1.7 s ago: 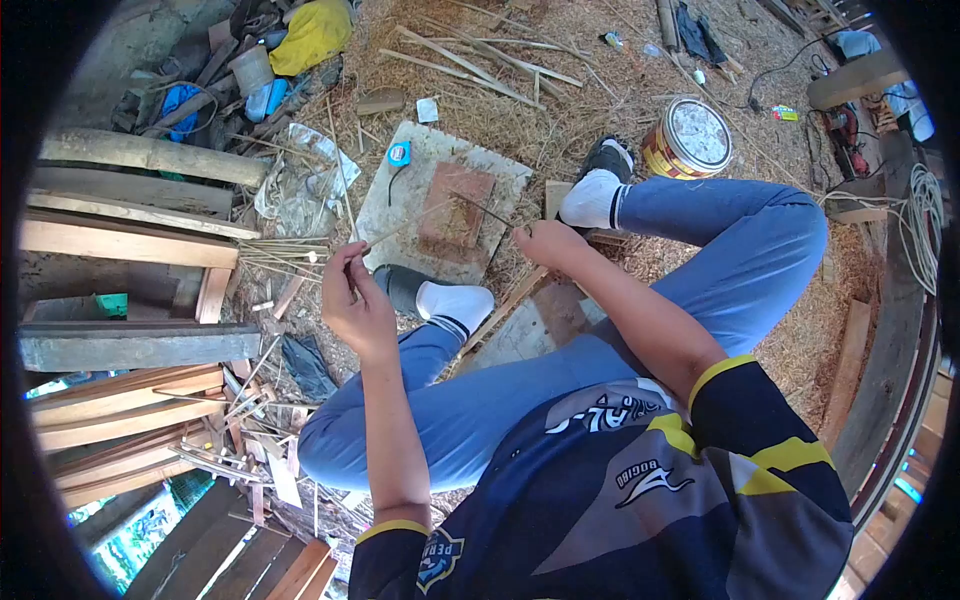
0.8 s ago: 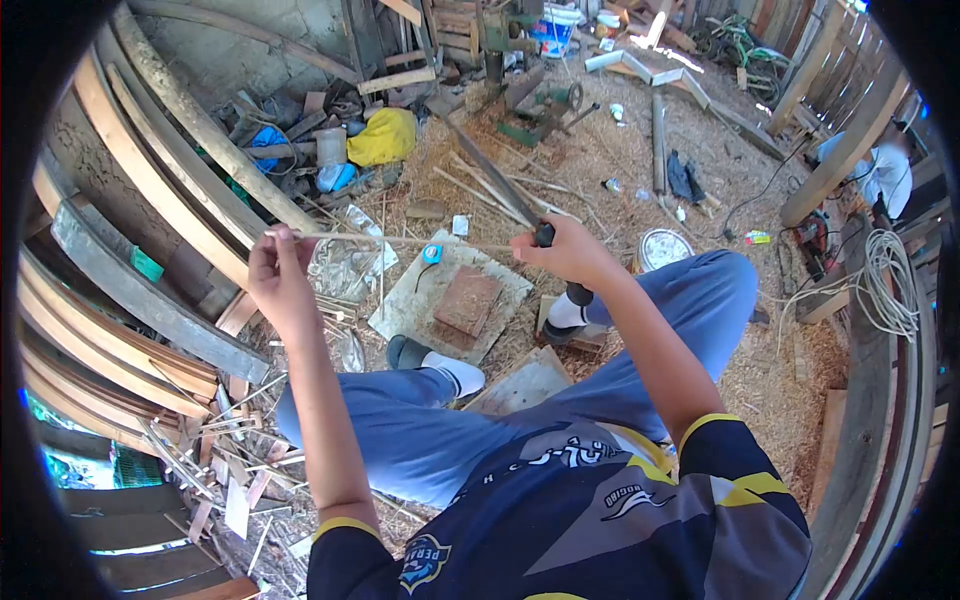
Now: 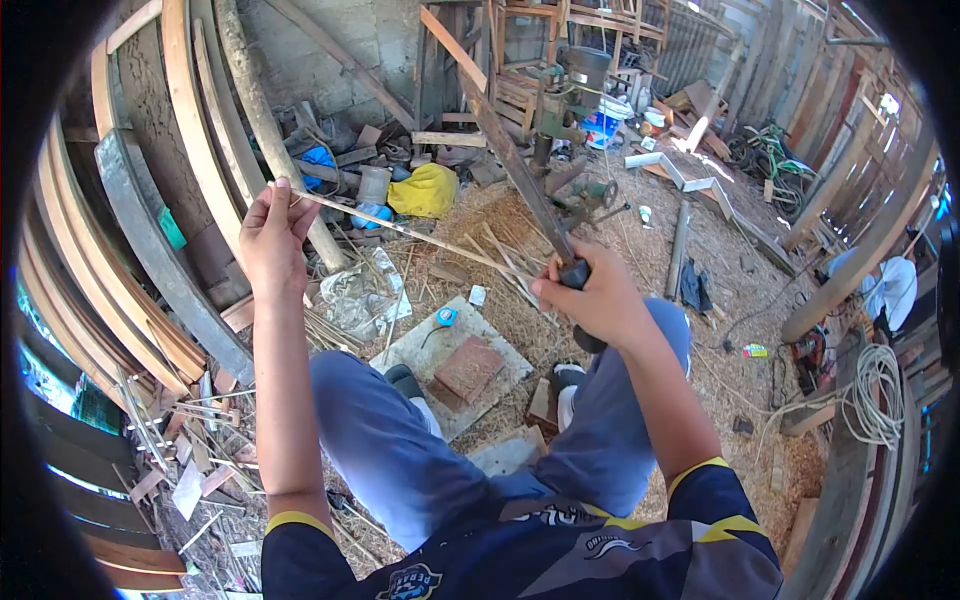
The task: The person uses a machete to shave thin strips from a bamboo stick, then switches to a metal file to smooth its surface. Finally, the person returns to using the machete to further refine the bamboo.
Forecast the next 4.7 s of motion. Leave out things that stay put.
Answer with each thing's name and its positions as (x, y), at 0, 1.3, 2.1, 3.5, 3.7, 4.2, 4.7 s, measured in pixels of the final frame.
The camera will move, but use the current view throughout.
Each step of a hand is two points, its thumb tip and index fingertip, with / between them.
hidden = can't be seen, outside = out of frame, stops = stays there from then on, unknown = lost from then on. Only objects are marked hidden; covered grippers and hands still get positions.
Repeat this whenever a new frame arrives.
machete with black handle: (531, 195) (553, 180) (640, 201) (597, 285) stops
thin bamboo stick: (413, 234) (455, 173) (542, 190) (623, 240) (626, 240) (623, 265) (627, 249)
left hand: (276, 185)/(284, 186) (487, 221)/(497, 209) (537, 248)/(542, 244) (583, 288)/(586, 307) (581, 294)/(583, 310) (579, 315)/(581, 326) (584, 304)/(585, 312)
right hand: (536, 288)/(558, 284) (526, 246)/(539, 251) (650, 222)/(646, 242) (630, 284)/(639, 293) (634, 283)/(642, 295) stops

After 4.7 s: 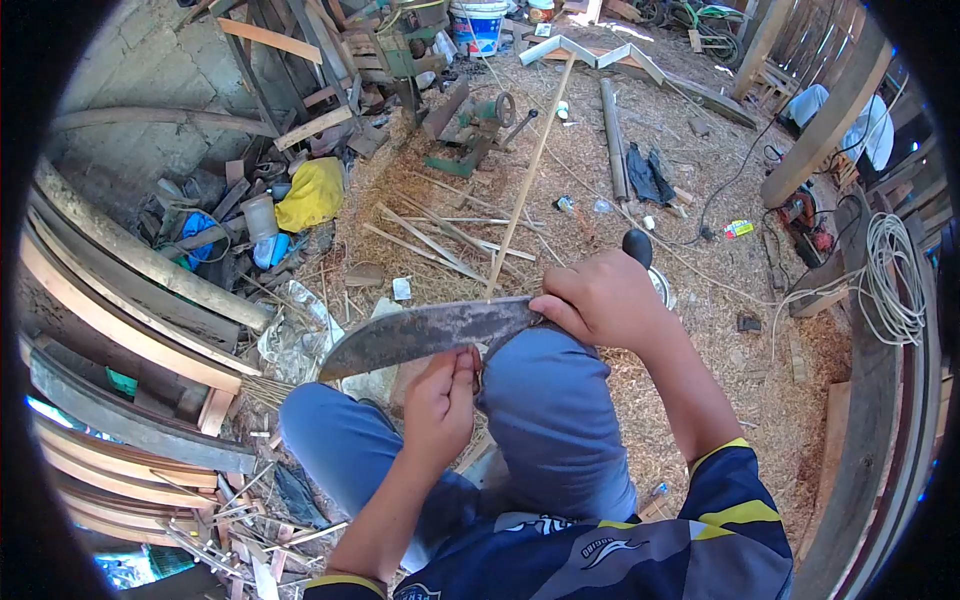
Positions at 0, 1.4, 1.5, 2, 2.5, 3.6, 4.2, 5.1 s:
machete with black handle: (480, 321) (491, 305) (497, 304) (519, 290) (531, 285) (458, 316) (461, 320) (471, 307)
thin bamboo stick: (509, 235) (499, 264) (500, 274) (493, 332) (483, 351) (472, 220) (471, 233) (470, 266)
left hand: (464, 358)/(475, 359) (454, 403)/(461, 412) (446, 419)/(452, 425) (441, 456)/(445, 459) (432, 470)/(436, 475) (449, 334)/(460, 336) (445, 349)/(454, 350) (436, 402)/(445, 406)
right hand: (534, 305)/(566, 299) (546, 298)/(574, 300) (554, 296)/(580, 299) (578, 288)/(597, 297) (588, 284)/(608, 292) (504, 310)/(535, 302) (508, 309)/(540, 301) (524, 302)/(550, 298)

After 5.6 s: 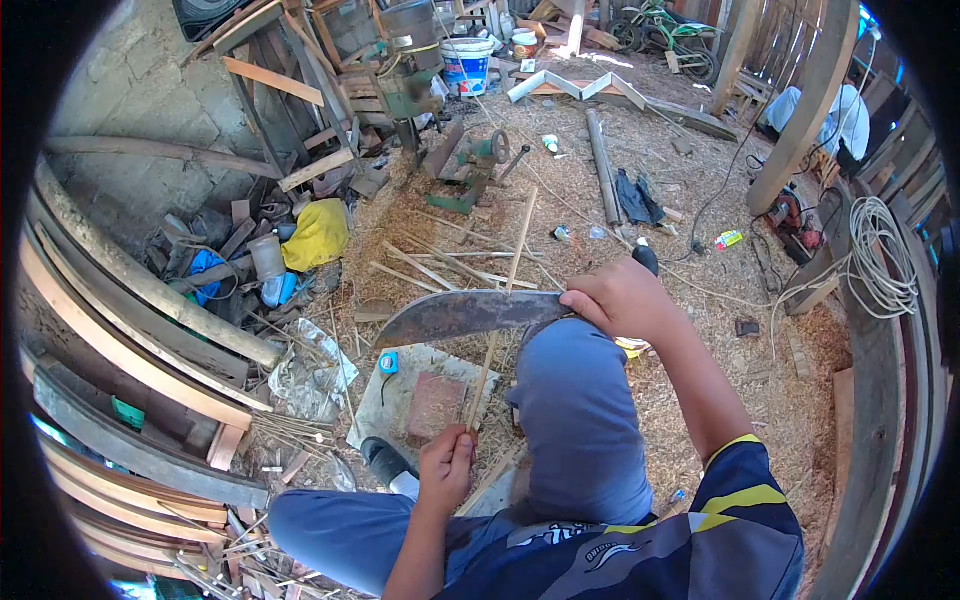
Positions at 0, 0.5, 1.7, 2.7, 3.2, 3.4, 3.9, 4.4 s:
machete with black handle: (513, 309) (550, 293) (434, 124) (376, 148) (377, 179) (365, 194) (365, 206) (343, 242)
thin bamboo stick: (502, 310) (511, 363) (449, 263) (375, 281) (364, 289) (366, 290) (362, 294) (343, 305)
left hand: (466, 435)/(473, 440) (467, 468)/(471, 477) (447, 400)/(461, 410) (426, 416)/(431, 420) (404, 415)/(434, 424) (409, 417)/(446, 426) (409, 417)/(424, 416) (395, 416)/(417, 417)
right hand: (563, 301)/(582, 305) (601, 292)/(615, 298) (435, 218)/(456, 225) (358, 264)/(377, 252) (362, 269)/(373, 258) (357, 282)/(368, 271) (351, 303)/(367, 280) (351, 341)/(365, 321)

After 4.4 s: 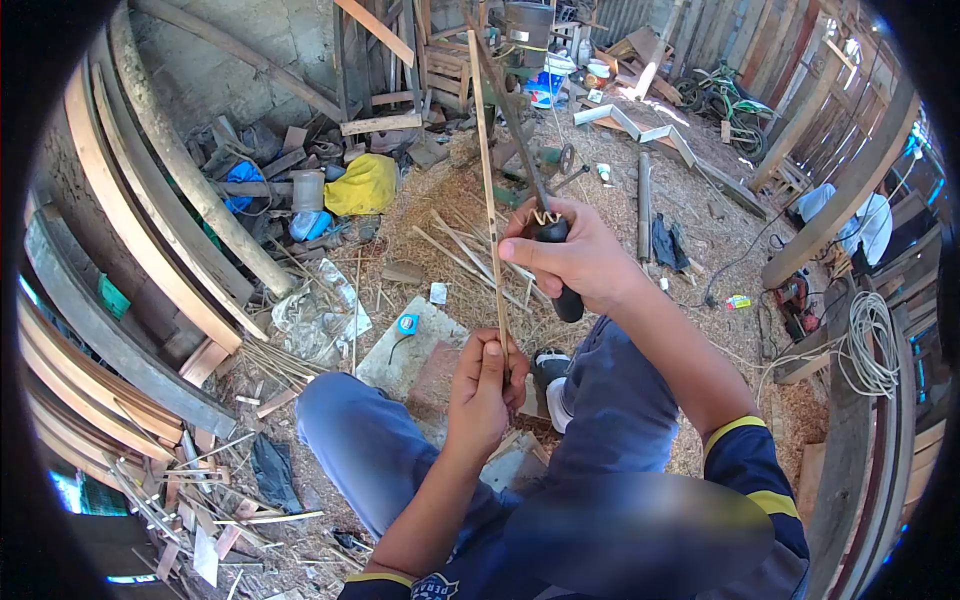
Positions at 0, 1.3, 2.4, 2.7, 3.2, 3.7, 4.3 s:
machete with black handle: (528, 162) (489, 199) (455, 352) (444, 360) (426, 364) (423, 368) (436, 371)
thin bamboo stick: (490, 217) (461, 248) (400, 341) (400, 346) (401, 358) stops
left hand: (492, 339)/(511, 347) (461, 248)/(457, 241) (408, 345)/(404, 344) (409, 347)/(405, 348) (402, 358)/(399, 356) stops
right hand: (502, 247)/(509, 238) (477, 289)/(502, 271) (453, 357)/(460, 385) (453, 368)/(462, 383) (441, 372)/(455, 391) (443, 377)/(462, 396) (454, 379)/(474, 398)

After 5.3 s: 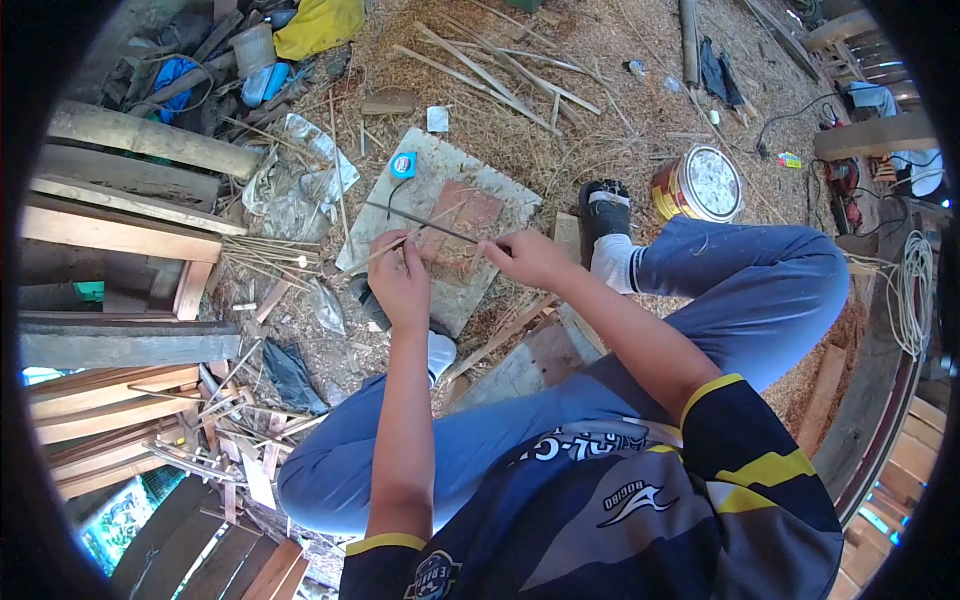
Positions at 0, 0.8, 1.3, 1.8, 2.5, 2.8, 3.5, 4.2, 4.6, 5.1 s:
machete with black handle: (456, 235) (456, 240) (471, 243) (510, 233) (448, 246) (476, 235) (515, 234) (487, 237) (506, 236) (486, 237)
left hand: (409, 241)/(407, 236) (410, 240)/(405, 237) (412, 245)/(407, 242) (408, 242)/(404, 239) (411, 244)/(409, 240) (419, 246)/(417, 243) (419, 244)/(417, 242) (422, 254)/(421, 250) stops
right hand: (486, 247)/(509, 261) (483, 253)/(505, 265) (489, 256)/(511, 268) (518, 245)/(539, 259) (474, 259)/(496, 270) (496, 251)/(517, 266) (526, 244)/(545, 259) (501, 252)/(520, 266) (519, 249)/(538, 264) (503, 252)/(526, 267)

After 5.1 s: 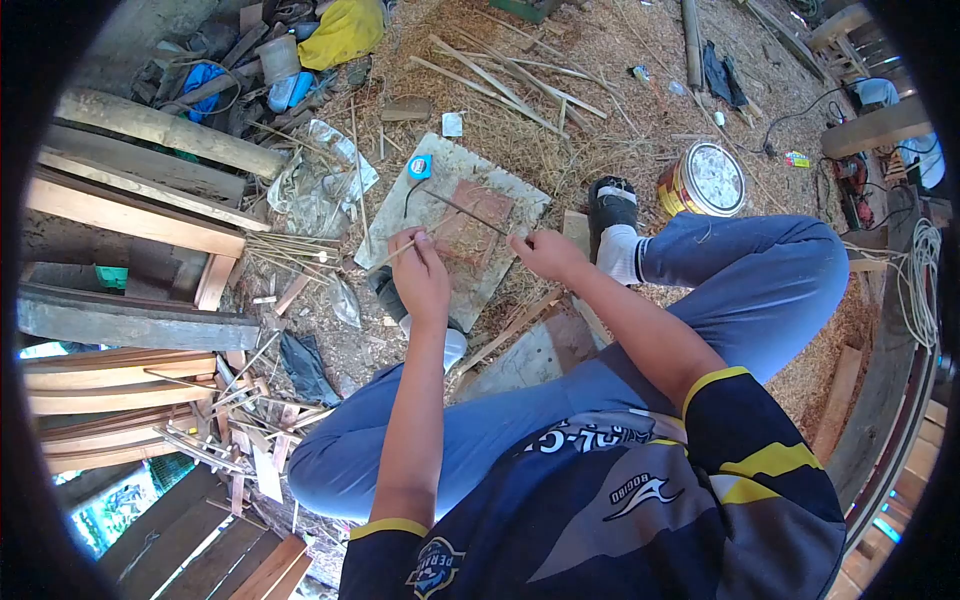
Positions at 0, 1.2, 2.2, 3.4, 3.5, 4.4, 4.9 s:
machete with black handle: (494, 228) (480, 232) (512, 230) (482, 232) (474, 236) (515, 230) (481, 233)

